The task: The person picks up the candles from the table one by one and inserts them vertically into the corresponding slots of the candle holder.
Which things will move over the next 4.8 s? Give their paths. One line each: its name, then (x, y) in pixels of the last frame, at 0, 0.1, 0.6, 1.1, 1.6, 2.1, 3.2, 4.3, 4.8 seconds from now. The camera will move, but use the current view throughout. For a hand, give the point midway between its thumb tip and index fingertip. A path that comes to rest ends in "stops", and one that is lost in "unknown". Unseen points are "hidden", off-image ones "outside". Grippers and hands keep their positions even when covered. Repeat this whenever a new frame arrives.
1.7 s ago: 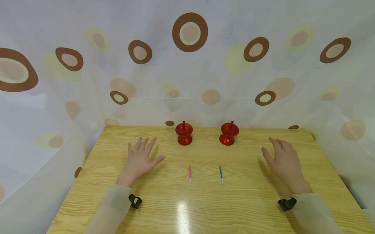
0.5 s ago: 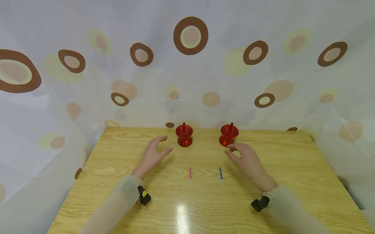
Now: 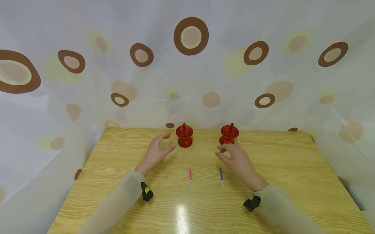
pink candle: (190, 175) (190, 175) (190, 175) (190, 175) (190, 175) (191, 176) (186, 177) (197, 153) (196, 140)
left hand: (178, 138) (178, 138) (180, 134) (181, 132) (184, 132) (188, 130) stops
right hand: (220, 150) (219, 151) (209, 153) (199, 163) (195, 170) (195, 175) (195, 178) (201, 156) (199, 143)

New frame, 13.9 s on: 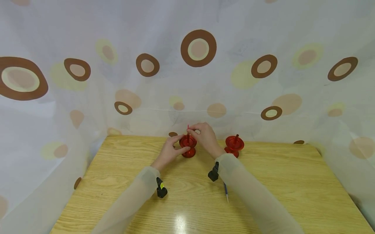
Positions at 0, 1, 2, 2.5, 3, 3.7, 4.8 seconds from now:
left hand: (192, 140) (192, 140) (186, 142) (188, 151) (193, 160) (200, 169) (223, 181)
right hand: (192, 131) (192, 132) (204, 135) (215, 143) (227, 152) (241, 154) (244, 144)

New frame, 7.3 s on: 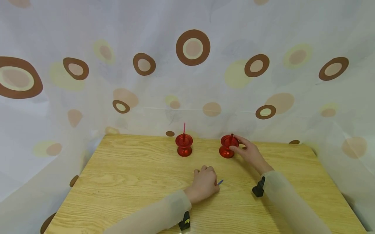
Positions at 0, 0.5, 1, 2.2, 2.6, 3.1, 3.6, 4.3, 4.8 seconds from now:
blue candle: (220, 183) (219, 179) (220, 152) (230, 125) (232, 124) (232, 126) (233, 128) stops
left hand: (219, 185) (218, 181) (223, 153) (234, 126) (235, 125) (236, 127) (236, 129) (236, 131) (236, 132)

